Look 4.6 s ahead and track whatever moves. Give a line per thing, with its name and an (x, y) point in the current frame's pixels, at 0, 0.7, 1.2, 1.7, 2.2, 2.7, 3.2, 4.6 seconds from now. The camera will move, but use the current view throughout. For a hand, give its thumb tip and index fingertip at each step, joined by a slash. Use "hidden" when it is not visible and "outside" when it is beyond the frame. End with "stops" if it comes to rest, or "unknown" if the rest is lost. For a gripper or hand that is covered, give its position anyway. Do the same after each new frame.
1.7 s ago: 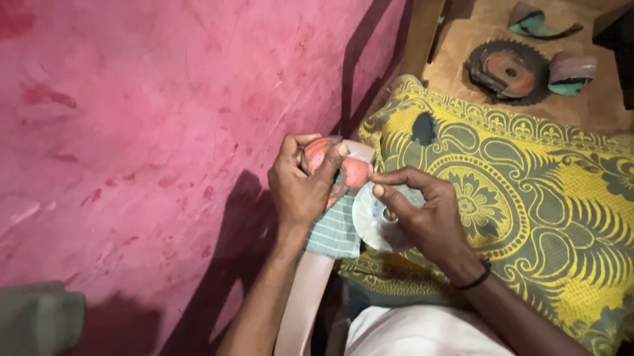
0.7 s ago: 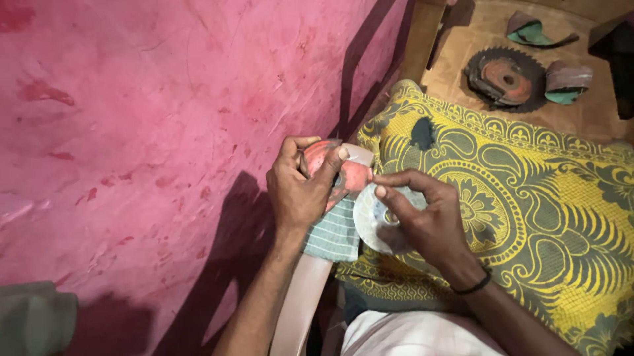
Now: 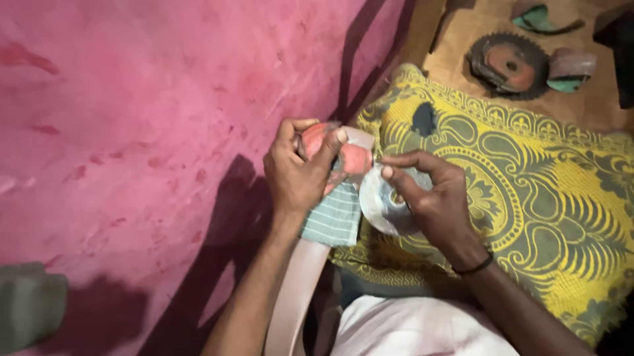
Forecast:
silver-grey grinding disc: (395, 198) (387, 202) (391, 215) (382, 193) (390, 212) (386, 201) (380, 194) (381, 193)
right hand: (389, 179)/(386, 169) (378, 180)/(375, 169) (376, 177)/(375, 166) stops

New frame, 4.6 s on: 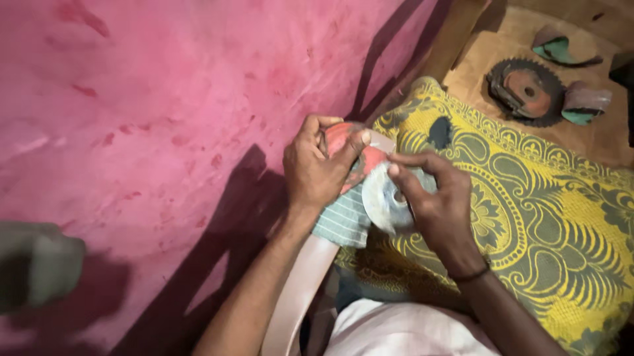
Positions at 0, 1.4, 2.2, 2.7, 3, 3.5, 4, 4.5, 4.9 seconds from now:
silver-grey grinding disc: (399, 196) (406, 208) (398, 192) (404, 212) (407, 209) (401, 191) (403, 205) (398, 191) (397, 190)

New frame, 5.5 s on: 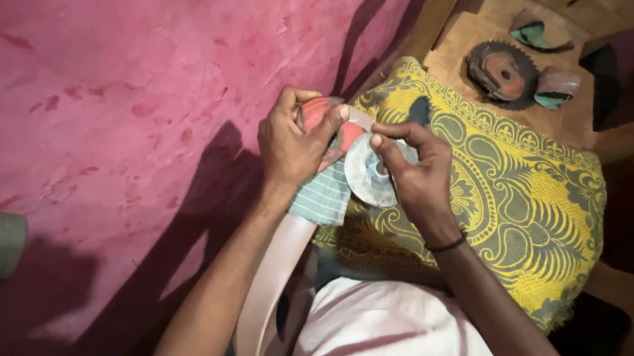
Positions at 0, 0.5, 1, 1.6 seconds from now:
silver-grey grinding disc: (381, 168) (389, 191) (380, 171) (379, 181)

